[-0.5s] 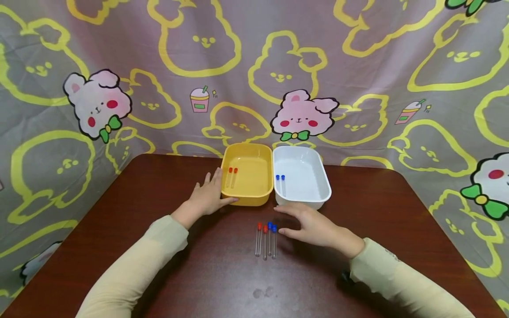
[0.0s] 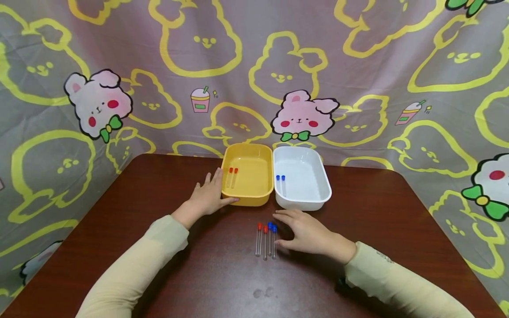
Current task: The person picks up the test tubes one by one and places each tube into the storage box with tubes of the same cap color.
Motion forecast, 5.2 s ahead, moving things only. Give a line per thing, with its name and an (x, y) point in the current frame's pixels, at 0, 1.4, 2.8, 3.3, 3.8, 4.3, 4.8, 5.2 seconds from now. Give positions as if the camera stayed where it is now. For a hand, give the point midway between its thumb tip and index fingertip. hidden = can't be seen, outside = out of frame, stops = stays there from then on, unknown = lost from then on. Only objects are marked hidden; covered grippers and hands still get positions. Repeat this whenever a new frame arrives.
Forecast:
blue-capped test tube: (274, 242) (274, 244) (278, 235) (278, 228) (279, 217) (283, 206) (289, 197) (294, 193)
right hand: (275, 229) (273, 242) (277, 233) (278, 227) (278, 217) (281, 206) (289, 196) (294, 193)

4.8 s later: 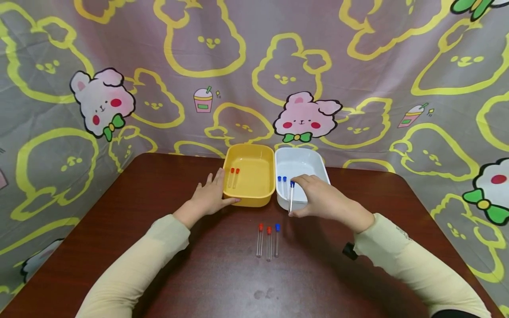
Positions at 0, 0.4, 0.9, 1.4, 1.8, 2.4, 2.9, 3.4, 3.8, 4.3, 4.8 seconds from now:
blue-capped test tube: (291, 198) (296, 194) (298, 189) (299, 187) (297, 184) (296, 184) (294, 185) stops
right hand: (291, 197) (296, 194) (297, 190) (299, 188) (296, 184) (294, 185) (292, 185) stops

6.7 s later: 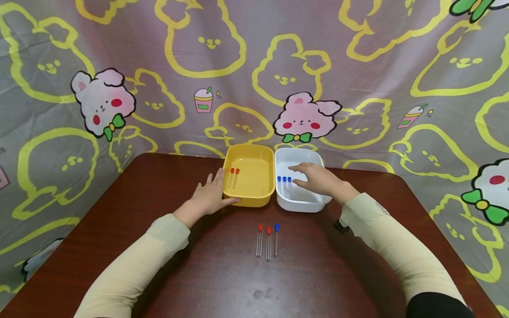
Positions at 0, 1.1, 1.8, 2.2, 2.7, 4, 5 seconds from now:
right hand: (291, 176) (289, 186) (286, 210) (282, 221) (280, 229) (277, 239) (277, 241)

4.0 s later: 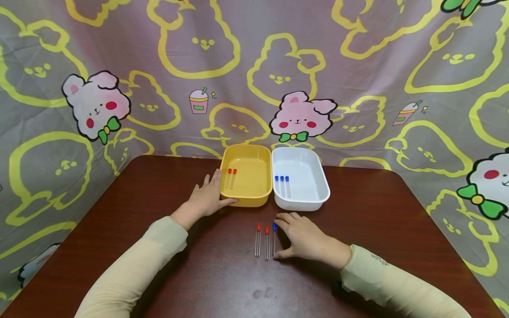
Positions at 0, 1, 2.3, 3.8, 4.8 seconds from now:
blue-capped test tube: (274, 240) (274, 241) (276, 230) (294, 194) (300, 182)
right hand: (275, 239) (275, 240) (276, 228) (294, 193) (301, 182)

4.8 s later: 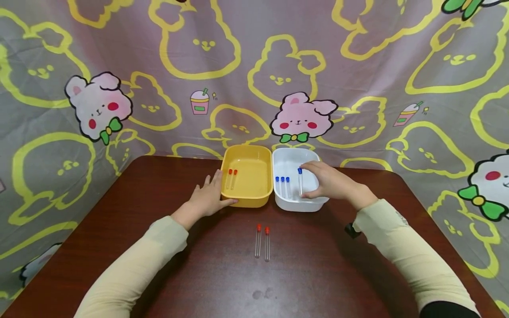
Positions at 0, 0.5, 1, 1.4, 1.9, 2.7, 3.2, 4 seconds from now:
right hand: (301, 182) (300, 185) (298, 186) (296, 187) (296, 187) (294, 188) stops

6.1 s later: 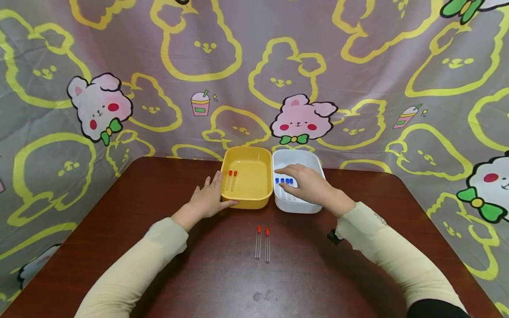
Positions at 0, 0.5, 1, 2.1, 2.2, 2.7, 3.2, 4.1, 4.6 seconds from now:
red-capped test tube: (267, 246) (267, 246) (267, 246) (267, 246) (267, 246) (268, 246) (267, 245) (268, 240) (270, 231)
right hand: (277, 180) (275, 192) (272, 215) (270, 241) (270, 242) (269, 245) (267, 245) (269, 239) (271, 230)

